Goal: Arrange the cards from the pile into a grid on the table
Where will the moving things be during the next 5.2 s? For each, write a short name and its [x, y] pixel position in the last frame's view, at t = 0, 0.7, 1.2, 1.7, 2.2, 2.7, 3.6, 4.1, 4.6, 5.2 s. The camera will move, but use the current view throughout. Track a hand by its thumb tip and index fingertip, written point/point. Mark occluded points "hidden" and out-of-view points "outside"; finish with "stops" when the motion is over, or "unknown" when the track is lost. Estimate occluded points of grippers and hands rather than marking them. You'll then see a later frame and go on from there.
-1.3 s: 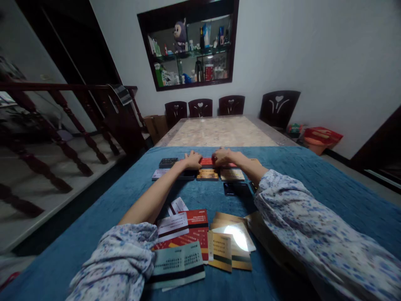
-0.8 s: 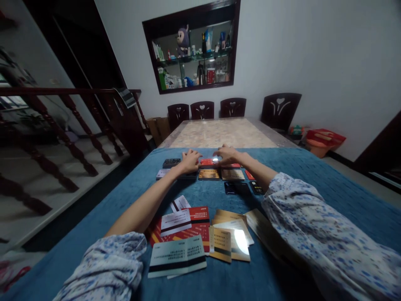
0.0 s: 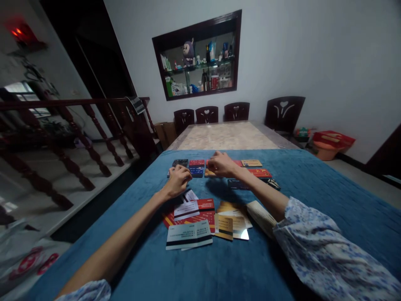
lavender card with black stripe: [186, 210] [186, 210] [185, 211] [185, 210] [184, 207] [181, 198] [183, 195] [184, 193] stops
left hand: [189, 179]/[191, 181] [179, 203]/[181, 205] [181, 221]/[182, 213] [179, 219]/[180, 217] [177, 209]/[179, 213] [174, 199]/[179, 202] [175, 198]/[180, 189] [176, 199]/[181, 187] [178, 201]/[181, 185] [175, 199]/[181, 186]
right hand: [212, 169]/[211, 171] [199, 200]/[196, 197] [196, 216]/[194, 209] [196, 216]/[193, 209] [192, 206]/[190, 205] [194, 197]/[191, 197] [197, 196]/[189, 187] [198, 195]/[189, 185] [196, 195]/[190, 184] [193, 197]/[191, 186]

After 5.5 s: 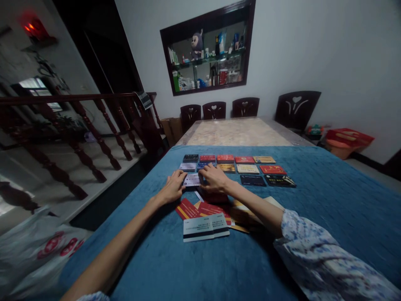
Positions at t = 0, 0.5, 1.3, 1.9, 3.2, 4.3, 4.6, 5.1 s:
lavender card with black stripe: [192, 180] [188, 171] stops
pale green card with black stripe: [200, 228] [200, 228] [200, 228] [200, 228] [200, 228] [196, 220] [194, 214] [194, 211]
left hand: [183, 187]/[190, 176] [177, 178]/[185, 169] [179, 170]/[185, 166] [178, 170]/[184, 169] [182, 182]/[188, 173] [197, 217]/[199, 193] [193, 206]/[194, 199] [194, 224]/[191, 209]
right hand: [200, 186]/[200, 177] [195, 178]/[196, 170] [192, 170]/[194, 166] [193, 172]/[194, 166] [200, 173]/[199, 174] [205, 207]/[202, 205] [205, 218]/[199, 208] [204, 216]/[200, 208]

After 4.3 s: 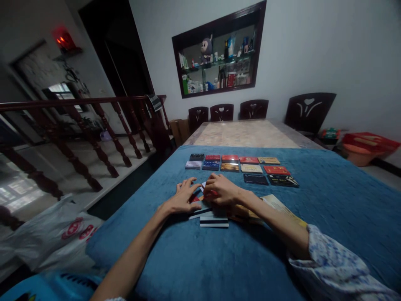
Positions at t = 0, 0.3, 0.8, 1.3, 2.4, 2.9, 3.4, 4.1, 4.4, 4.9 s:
pale green card with black stripe: [199, 210] [198, 205] [198, 202] [198, 202] [195, 190] [196, 188] [195, 187] [196, 184] [195, 184] [192, 175]
left hand: [201, 209]/[203, 188] [198, 199]/[199, 193] [198, 214]/[196, 201] [195, 206]/[194, 204] [187, 188]/[194, 187] [188, 189]/[192, 184] [187, 194]/[193, 182] [189, 192]/[193, 178] [188, 191]/[193, 179] [183, 183]/[189, 173]
right hand: [209, 199]/[206, 198] [208, 209]/[203, 201] [208, 208]/[204, 201] [207, 207]/[203, 201] [206, 190]/[200, 185] [207, 191]/[198, 181] [208, 189]/[198, 180] [206, 190]/[201, 177] [204, 189]/[202, 179] [200, 181]/[200, 173]

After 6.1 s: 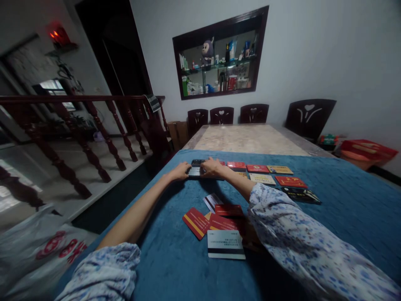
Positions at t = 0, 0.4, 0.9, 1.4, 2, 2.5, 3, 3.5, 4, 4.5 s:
red card with gold stripe: [197, 223] [197, 223] [197, 223] [197, 223] [197, 223] [197, 223] [196, 220] [191, 211] [191, 208] [191, 202]
left hand: [186, 176]/[192, 170] [186, 176]/[192, 173] [187, 176]/[192, 173] [185, 177]/[192, 170] [179, 186]/[186, 180] [189, 215]/[195, 207] [193, 229]/[197, 213] [190, 217]/[190, 209] [185, 208]/[186, 209] [182, 199]/[185, 202]
right hand: [202, 177]/[202, 173] [202, 177]/[202, 172] [204, 178]/[203, 172] [203, 178]/[203, 172] [205, 174]/[203, 175] [205, 198]/[203, 200] [204, 206]/[202, 207] [199, 221]/[198, 212] [202, 208]/[196, 208] [200, 199]/[199, 203]

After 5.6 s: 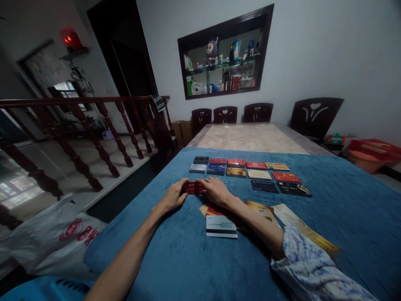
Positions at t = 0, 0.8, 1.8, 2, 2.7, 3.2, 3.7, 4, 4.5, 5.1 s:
red card with gold stripe: [194, 188] [193, 187] [198, 184] [201, 180] [213, 162] [216, 158] stops
left hand: [186, 194]/[190, 184] [187, 195]/[191, 181] [189, 190]/[196, 180] [193, 185]/[200, 177] [206, 166]/[210, 159] [211, 162]/[214, 158] [211, 163]/[215, 161] stops
right hand: [204, 190]/[196, 183] [202, 193]/[197, 181] [206, 190]/[206, 182] [209, 186]/[209, 178] [220, 167]/[221, 162] [223, 162]/[223, 158] [224, 163]/[224, 161] [224, 164]/[224, 162] [224, 164]/[224, 162] [226, 161]/[224, 158]

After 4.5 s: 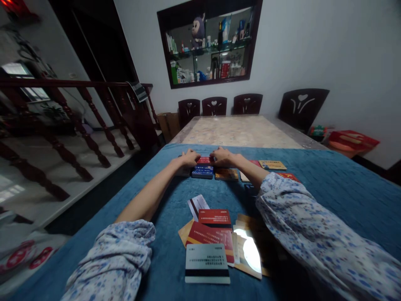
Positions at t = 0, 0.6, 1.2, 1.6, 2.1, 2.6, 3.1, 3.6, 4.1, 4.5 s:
second pale green card with black stripe: [207, 263] [207, 263] [207, 263] [207, 263] [204, 256] [196, 234] [193, 229] [194, 230] [195, 220] [192, 215]
left hand: [194, 164]/[201, 161] [194, 168]/[202, 163] [191, 197]/[198, 192] [203, 230]/[204, 203] [204, 247]/[205, 206] [193, 221]/[194, 213] [191, 243]/[192, 223] [188, 240]/[188, 230] [185, 224]/[186, 226] [182, 213]/[182, 218]
right hand: [211, 164]/[212, 162] [214, 162]/[211, 157] [216, 180]/[215, 183] [214, 203]/[212, 204] [206, 221]/[209, 219] [207, 241]/[202, 227] [209, 235]/[203, 222] [206, 242]/[200, 225] [207, 214]/[203, 217] [207, 208]/[201, 209]

